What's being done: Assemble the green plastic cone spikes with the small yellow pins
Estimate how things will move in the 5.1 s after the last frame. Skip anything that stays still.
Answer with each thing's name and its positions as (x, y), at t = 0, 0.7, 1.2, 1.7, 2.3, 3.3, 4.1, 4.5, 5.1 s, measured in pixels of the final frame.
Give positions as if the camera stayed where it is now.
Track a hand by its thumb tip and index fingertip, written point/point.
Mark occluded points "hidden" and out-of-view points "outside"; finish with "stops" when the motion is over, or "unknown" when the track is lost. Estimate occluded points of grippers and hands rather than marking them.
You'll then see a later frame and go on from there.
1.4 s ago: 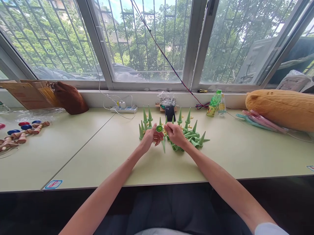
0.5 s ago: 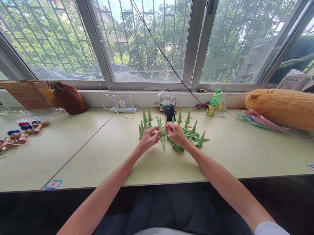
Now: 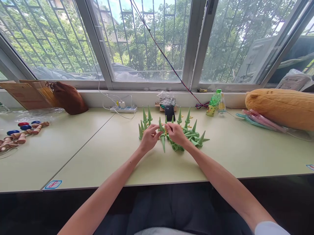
left hand: (164, 132)/(165, 128) (160, 125)/(162, 137) (163, 131)/(160, 132) (164, 132)/(161, 128) (161, 127)/(160, 129) (163, 133)/(165, 130) (159, 126)/(160, 134) (161, 129)/(160, 138) (163, 132)/(161, 130)

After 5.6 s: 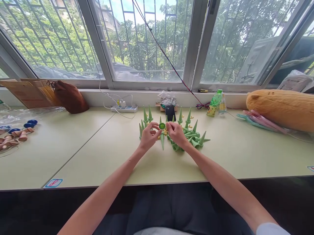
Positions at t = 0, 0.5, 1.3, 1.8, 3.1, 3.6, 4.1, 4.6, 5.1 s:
green plastic cone spike: (162, 126) (162, 131) (161, 127) (162, 128) (163, 133) (162, 135) (159, 135) (156, 136) (156, 136)
left hand: (163, 129)/(159, 127) (160, 127)/(162, 135) (164, 132)/(165, 130) (160, 125)/(163, 134) (165, 133)/(161, 132) (162, 132)/(161, 133) (162, 130)/(163, 128) (162, 130)/(162, 133) (161, 130)/(161, 134)
right hand: (166, 123)/(171, 131) (164, 126)/(170, 133) (164, 125)/(170, 133) (166, 124)/(171, 131) (164, 124)/(169, 133) (163, 126)/(169, 134) (163, 126)/(170, 134) (161, 128)/(169, 136) (161, 128)/(168, 136)

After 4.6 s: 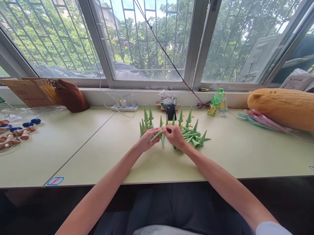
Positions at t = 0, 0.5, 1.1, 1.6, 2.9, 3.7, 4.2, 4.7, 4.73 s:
green plastic cone spike: (156, 135) (156, 135) (156, 135) (156, 135) (153, 127) (154, 128) (154, 128) (158, 131) (158, 131)
small yellow pin: hidden hidden hidden hidden hidden (159, 134) (163, 129) (167, 125) (168, 125)
left hand: (163, 129)/(162, 132) (162, 129)/(162, 133) (162, 130)/(160, 134) (161, 130)/(161, 134) (156, 130)/(156, 126) (157, 132)/(156, 127) (157, 131)/(156, 128) (162, 133)/(160, 131) (162, 133)/(161, 131)
right hand: (162, 127)/(169, 135) (161, 127)/(169, 135) (161, 128)/(168, 136) (161, 128)/(168, 136) (164, 136)/(161, 131) (162, 138)/(159, 138) (163, 133)/(162, 134) (169, 125)/(168, 126) (169, 125)/(168, 126)

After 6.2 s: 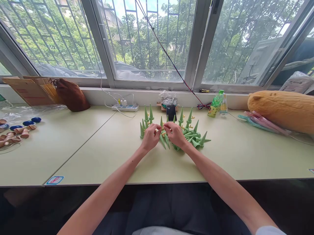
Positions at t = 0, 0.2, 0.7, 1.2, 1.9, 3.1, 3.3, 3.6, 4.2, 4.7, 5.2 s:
green plastic cone spike: (162, 141) (162, 141) (162, 141) (162, 141) (161, 136) stops
left hand: (161, 129)/(162, 131) (161, 129)/(162, 131) (160, 131)/(160, 131) (160, 132)/(160, 133) (159, 127)/(157, 129) (161, 128)/(159, 127) (164, 131)/(161, 125) stops
right hand: (165, 127)/(163, 129) (165, 127)/(163, 129) (167, 126)/(164, 127) (166, 126)/(164, 127) (168, 124)/(166, 126) (165, 127)/(163, 129) (165, 127)/(163, 129) (165, 127)/(163, 129) (165, 127)/(164, 130) (164, 125)/(170, 134) (165, 125)/(168, 133)

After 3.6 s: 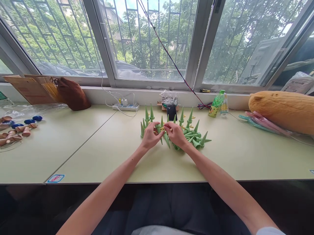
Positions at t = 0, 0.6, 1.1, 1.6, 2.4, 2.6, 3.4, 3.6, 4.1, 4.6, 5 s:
right hand: (165, 127)/(163, 128) (165, 126)/(165, 130) (165, 125)/(170, 133) (165, 124)/(169, 133) (164, 126)/(170, 134) (163, 128)/(165, 129) (164, 126)/(167, 132) (164, 129)/(165, 130) (165, 126)/(169, 135) (164, 128)/(164, 132) (164, 127)/(168, 133)

